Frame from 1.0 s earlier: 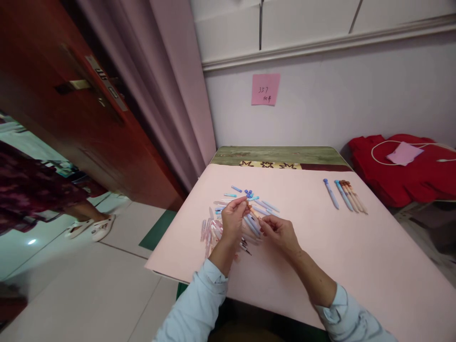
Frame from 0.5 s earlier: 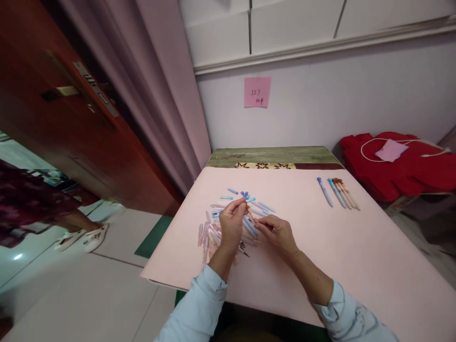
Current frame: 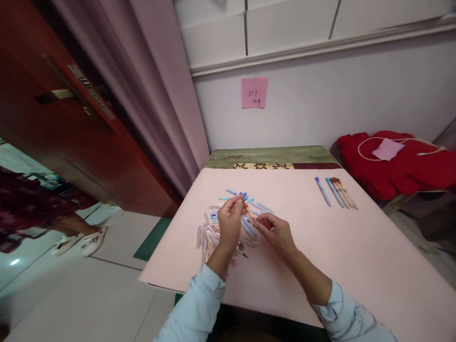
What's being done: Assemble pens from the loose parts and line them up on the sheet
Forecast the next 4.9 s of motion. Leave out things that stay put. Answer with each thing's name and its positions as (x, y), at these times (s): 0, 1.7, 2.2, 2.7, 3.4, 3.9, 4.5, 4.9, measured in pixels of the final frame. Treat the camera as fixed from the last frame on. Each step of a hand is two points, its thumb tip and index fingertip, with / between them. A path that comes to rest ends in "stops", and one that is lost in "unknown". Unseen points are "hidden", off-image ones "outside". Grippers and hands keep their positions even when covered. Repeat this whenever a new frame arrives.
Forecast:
orange pen with brown top: (249, 214) hidden (344, 189) (346, 189) (351, 193) stops

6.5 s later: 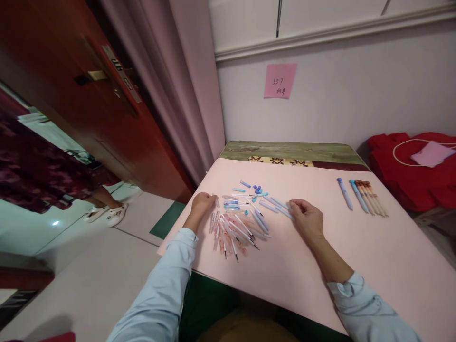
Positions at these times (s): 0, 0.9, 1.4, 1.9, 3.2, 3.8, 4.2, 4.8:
right hand: (292, 203)/(291, 204) (292, 210)/(294, 213) (290, 214)/(293, 215) (292, 211)/(292, 214) (295, 206)/(293, 209) (288, 216)/(290, 214) (288, 207)/(289, 209) (289, 204)/(286, 206)

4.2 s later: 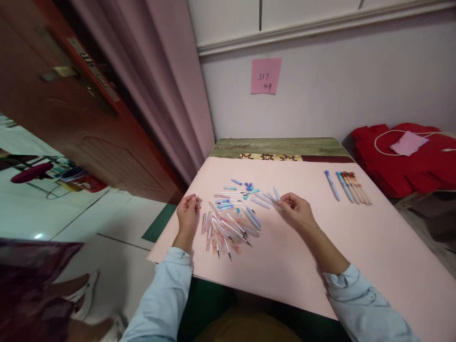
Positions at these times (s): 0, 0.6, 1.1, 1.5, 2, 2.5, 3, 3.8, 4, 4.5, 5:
light blue pen barrel: (276, 196) (277, 198) (274, 200) (275, 201) (274, 200) (271, 199) (271, 204) (266, 211) (264, 214) (269, 204) (271, 209)
white pen refill: hidden hidden hidden hidden (232, 194) (242, 192) (253, 206) (255, 210) (255, 211) (260, 185) (267, 194)
left hand: (195, 198)/(195, 197) (205, 204)/(203, 202) (215, 205)/(214, 205) (228, 199)/(230, 201) (235, 199)/(238, 202) (242, 194)/(245, 193) (250, 207)/(255, 208) (251, 210)/(256, 211) (251, 210)/(258, 210) (247, 200)/(250, 189) (254, 193)/(255, 190)
right hand: (278, 203)/(279, 205) (278, 200)/(276, 202) (277, 203)/(273, 202) (277, 203)/(275, 204) (276, 203)/(275, 205) (276, 203)/(272, 203) (275, 204)/(274, 206) (271, 210)/(269, 212) (267, 218)/(265, 216) (271, 211)/(268, 209) (272, 210)/(267, 211)

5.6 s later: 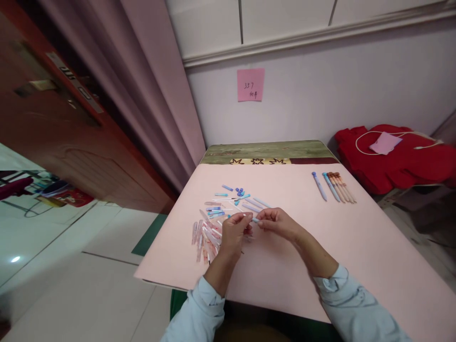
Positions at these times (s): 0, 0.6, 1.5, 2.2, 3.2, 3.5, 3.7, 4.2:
light blue pen barrel: (256, 221) (272, 206) (285, 204) stops
white pen refill: (249, 221) (265, 197) (275, 202) stops
left hand: (253, 214)/(252, 216) (215, 204)/(217, 204) (199, 207)/(201, 206) (197, 208)/(197, 207) (203, 199)/(202, 199) (214, 192)/(216, 192) (220, 196)/(224, 193) (226, 193)/(227, 192)
right hand: (258, 225)/(257, 223) (270, 207)/(272, 208) (283, 203)/(283, 202) (291, 197)/(292, 197) (287, 202)/(287, 200) stops

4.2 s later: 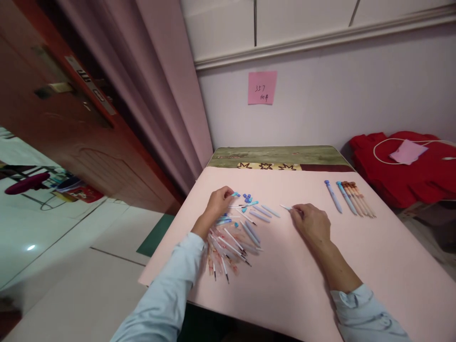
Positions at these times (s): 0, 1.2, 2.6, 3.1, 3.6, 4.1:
light blue pen barrel: (296, 211) (273, 227) (276, 224) (279, 226) (279, 227) (280, 222)
white pen refill: (284, 207) (255, 221) (258, 219) (261, 222) (261, 225) (262, 217)
short light blue pen top tube: (234, 195) (246, 220) (236, 221) (241, 223) (243, 223) (230, 216)
left hand: (234, 198)/(235, 197) (242, 216)/(240, 212) (231, 219)/(228, 218) (238, 221)/(236, 218) (240, 220)/(239, 216) (226, 215)/(225, 210)
right hand: (295, 210)/(295, 210) (270, 228)/(268, 224) (275, 225)/(273, 223) (276, 225)/(275, 224) (275, 226)/(274, 225) (277, 223)/(275, 222)

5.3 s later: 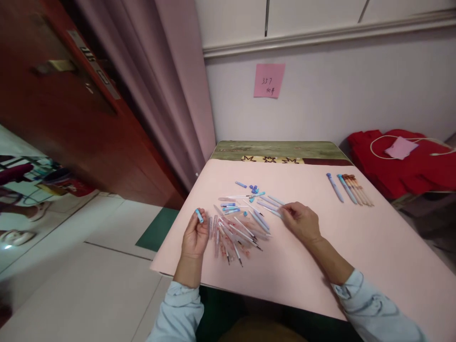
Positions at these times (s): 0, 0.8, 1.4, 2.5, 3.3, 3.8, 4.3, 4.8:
light blue pen barrel: (283, 209) (280, 213) (278, 215) hidden hidden (281, 208) (278, 212) (272, 216)
white pen refill: hidden hidden hidden hidden hidden hidden (261, 205) (254, 213)
short light blue pen top tube: (199, 216) (202, 213) (201, 213) (262, 211) (260, 213) (241, 207) (242, 209) (244, 211)
left hand: (197, 217)/(197, 210) (201, 213)/(200, 208) (200, 213)/(201, 208) (259, 208)/(258, 206) (256, 211)/(254, 210) (237, 209)/(234, 209) (240, 208)/(237, 206) (241, 208)/(240, 208)
right hand: (284, 210)/(283, 211) (250, 186)/(249, 187) (268, 179)/(267, 180) (277, 210)/(276, 210) (281, 205)/(279, 203) (282, 215)/(284, 216) (275, 213)/(273, 211) (272, 217)/(268, 215)

